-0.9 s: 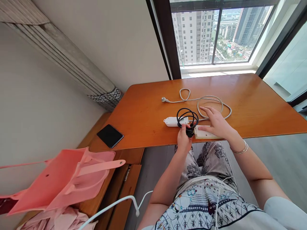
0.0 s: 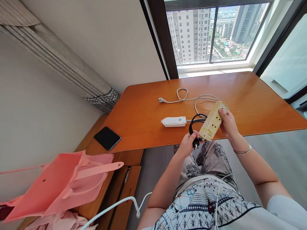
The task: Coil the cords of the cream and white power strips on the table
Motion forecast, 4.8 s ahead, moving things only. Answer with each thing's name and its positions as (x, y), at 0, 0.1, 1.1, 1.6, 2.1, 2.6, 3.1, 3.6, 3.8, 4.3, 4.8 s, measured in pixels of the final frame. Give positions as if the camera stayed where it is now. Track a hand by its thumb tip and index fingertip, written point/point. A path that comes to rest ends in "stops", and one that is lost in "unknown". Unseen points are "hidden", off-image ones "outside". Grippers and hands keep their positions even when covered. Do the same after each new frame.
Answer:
cream power strip with black cord: (213, 121) (211, 122) (211, 125) (211, 125) (211, 121) (210, 120) (215, 121) (214, 122) (212, 121) (217, 116) (216, 113)
left hand: (197, 130)/(195, 138) (198, 132)/(196, 140) (189, 120)/(197, 128) (196, 122)/(199, 128) (192, 120)/(196, 125) (189, 119)/(195, 124) (186, 121)/(189, 128) (185, 122)/(187, 131) (184, 122)/(187, 130) (190, 127)/(193, 136) (200, 129)/(198, 119)
right hand: (218, 110)/(216, 111) (212, 113)/(206, 114) (210, 119)/(205, 117) (208, 120)/(203, 119) (209, 112)/(206, 116) (209, 112)/(206, 116) (216, 113)/(212, 116) (212, 122)/(208, 121) (209, 126)/(203, 126) (212, 119)/(209, 120) (211, 123)/(210, 120)

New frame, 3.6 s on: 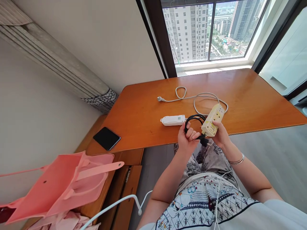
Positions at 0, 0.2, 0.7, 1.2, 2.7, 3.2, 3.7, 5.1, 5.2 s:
cream power strip with black cord: (213, 120) (211, 118) (216, 114) (215, 111) (211, 106) (206, 111) (203, 117) (199, 133) (200, 132)
left hand: (184, 121)/(187, 129) (183, 120)/(187, 128) (189, 125)/(192, 134) (199, 127)/(197, 117) (197, 123)/(195, 126) (200, 127)/(197, 129) (200, 128)/(199, 131) (202, 125)/(201, 121) (201, 124)/(200, 118)
right hand: (211, 120)/(207, 119) (208, 124)/(202, 124) (211, 117)/(208, 118) (210, 121)/(209, 118) (212, 109)/(206, 111) (212, 113)/(205, 120) (207, 115)/(200, 116) (201, 133)/(198, 127) (202, 130)/(200, 124)

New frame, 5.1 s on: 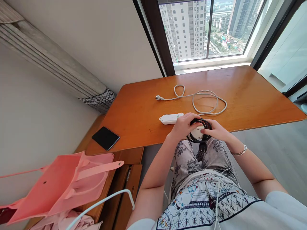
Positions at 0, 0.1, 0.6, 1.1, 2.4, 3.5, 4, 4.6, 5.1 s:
cream power strip with black cord: (198, 131) (199, 129) (199, 131) (194, 112) (194, 119) (201, 118) (202, 119) (206, 116) (205, 119)
left hand: (201, 123)/(200, 119) (201, 122)/(199, 116) (198, 127)/(200, 123) (198, 121)/(191, 127) (196, 121)/(197, 119) (193, 114)/(196, 122) (188, 112)/(190, 125) (185, 115)/(190, 120) (186, 112)/(189, 122)
right hand: (200, 131)/(197, 125) (202, 128)/(199, 122) (202, 132)/(195, 127) (208, 125)/(205, 118) (207, 134)/(210, 115) (202, 122)/(197, 117) (200, 125)/(197, 119) (204, 120)/(200, 116) (202, 124)/(198, 119)

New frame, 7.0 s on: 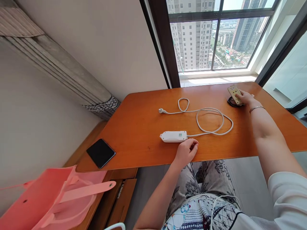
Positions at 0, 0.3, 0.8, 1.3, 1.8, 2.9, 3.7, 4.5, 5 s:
white power strip with white cord: (174, 136) (174, 136) (174, 136) (174, 136) (174, 135) (170, 150) (152, 144) (136, 131) (155, 132)
left hand: (197, 145)/(199, 146) (197, 145)/(199, 146) (197, 144)/(199, 146) (195, 142)/(196, 141) (191, 139)/(193, 134) (166, 139)/(166, 139) (126, 140)/(129, 142) (108, 121)/(113, 130) (162, 130)/(163, 129)
right hand: (235, 94)/(236, 93) (234, 93)/(240, 92) (234, 102)/(238, 95) (217, 134)/(216, 129) (236, 124)/(232, 124) (213, 142)/(205, 142) (189, 115)/(186, 111) unknown

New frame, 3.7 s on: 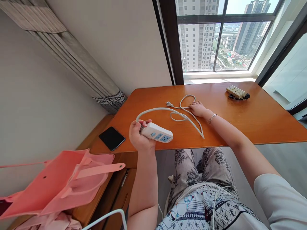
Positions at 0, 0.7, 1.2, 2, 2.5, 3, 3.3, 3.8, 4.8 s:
white power strip with white cord: (157, 133) (142, 122) (160, 121) (151, 125) stops
left hand: (137, 123)/(139, 126) (119, 110)/(123, 118) (167, 119)/(168, 119) (179, 110)/(176, 104) (197, 100)/(199, 87) (176, 100)/(171, 94) (188, 109)/(187, 113) (193, 114)/(196, 116) (198, 126)/(201, 126)

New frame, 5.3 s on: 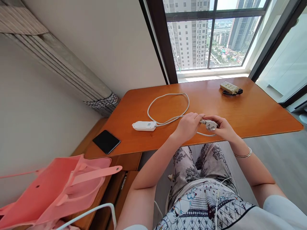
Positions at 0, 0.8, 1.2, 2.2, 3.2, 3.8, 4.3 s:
left hand: (199, 121)/(205, 116) (206, 117)/(202, 122) (200, 78)/(202, 87) (175, 88)/(176, 96) (196, 114)/(193, 119) (198, 116)/(199, 115) (201, 119)/(198, 121)
right hand: (205, 128)/(202, 118) (218, 112)/(212, 110) (191, 119)/(184, 130) (206, 109)/(205, 108) (206, 114)/(207, 116) (208, 116)/(207, 117) (214, 110)/(209, 114)

